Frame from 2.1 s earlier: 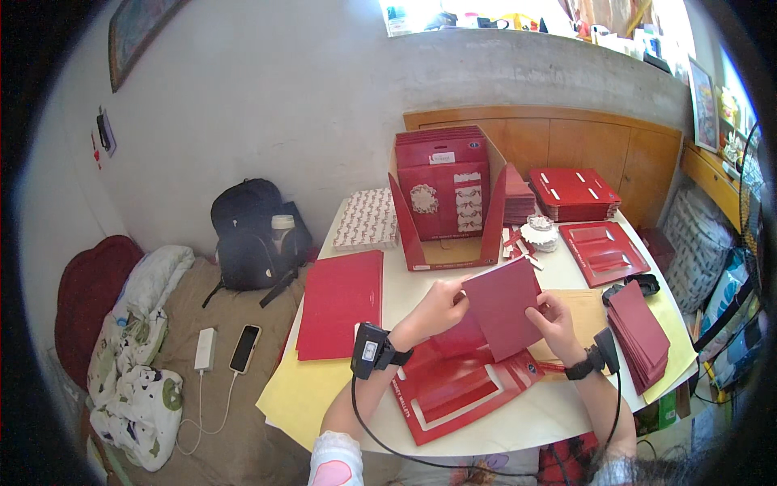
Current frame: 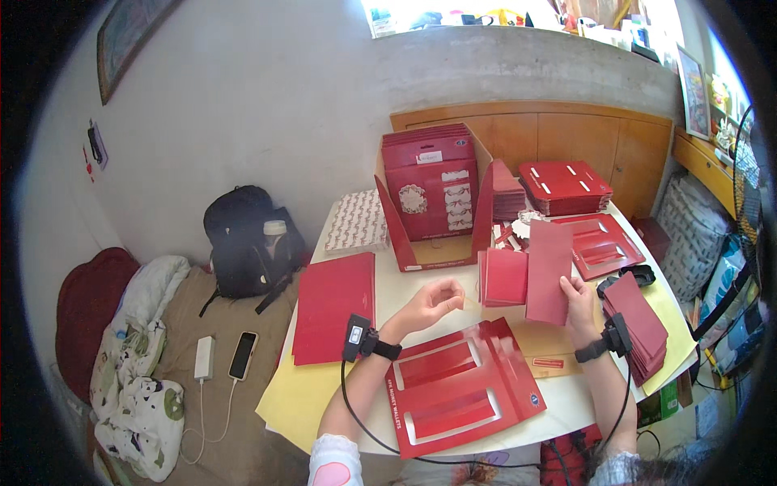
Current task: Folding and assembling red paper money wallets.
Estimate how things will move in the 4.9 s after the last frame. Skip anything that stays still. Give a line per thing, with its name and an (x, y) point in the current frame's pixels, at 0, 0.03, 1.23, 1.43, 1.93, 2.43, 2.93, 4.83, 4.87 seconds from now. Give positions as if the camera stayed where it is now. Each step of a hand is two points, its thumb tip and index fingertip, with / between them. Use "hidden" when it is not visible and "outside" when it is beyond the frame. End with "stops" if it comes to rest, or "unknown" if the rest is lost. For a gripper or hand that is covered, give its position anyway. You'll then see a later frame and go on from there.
dark red paper envelopes: (549, 271) (552, 270) (531, 284) (521, 284) (527, 283) (539, 277) (539, 275) (499, 310) (499, 310)
stack of glossy red folded cards: (504, 276) (504, 276) (465, 292) (453, 292) (460, 295) (427, 303) stops
glossy red folded money wallet cards: hidden hidden hidden hidden hidden (454, 269) (460, 279) (460, 331) (460, 331)
left hand: (457, 297)/(453, 300) (459, 299)/(454, 302) (436, 285)/(441, 283) (421, 285)/(417, 280) (452, 319)/(448, 279) (436, 281)/(438, 274) (439, 283)/(443, 278) (480, 308)/(433, 283) (481, 307)/(434, 281)
right hand: (561, 277)/(561, 279) (565, 276)/(563, 277) (545, 288)/(544, 289) (540, 290)/(543, 291) (544, 287)/(547, 289) (554, 281)/(556, 283) (556, 280)/(557, 282) (515, 312)/(513, 308) (514, 312)/(512, 308)

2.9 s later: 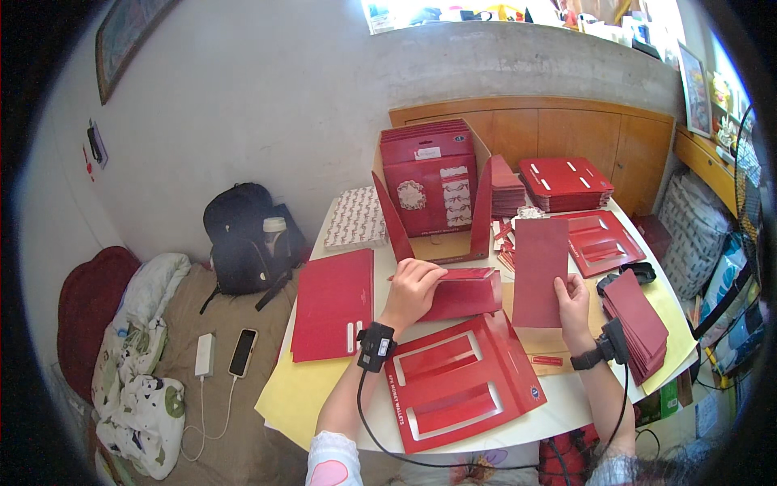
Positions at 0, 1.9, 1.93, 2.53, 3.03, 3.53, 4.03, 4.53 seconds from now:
dark red paper envelopes: (539, 272) (499, 307) (499, 307) (512, 298) (511, 307) (496, 313) (497, 314) (481, 307)
glossy red folded money wallet cards: (459, 276) (460, 328) (460, 328) (448, 297) (490, 310) (484, 314) (486, 316) (499, 311)
left hand: (438, 280)/(442, 275) (479, 305)/(432, 279) (480, 304)/(433, 278) (441, 274)/(459, 276) (487, 296)/(469, 280) (502, 310)/(475, 282) (499, 308)/(483, 286) (475, 291)/(479, 282)
right hand: (556, 277)/(557, 279) (514, 310)/(512, 305) (514, 309)/(511, 305) (526, 302)/(530, 300) (503, 318)/(515, 314) (494, 326)/(495, 314) (495, 327)/(498, 314) (508, 318)/(504, 303)

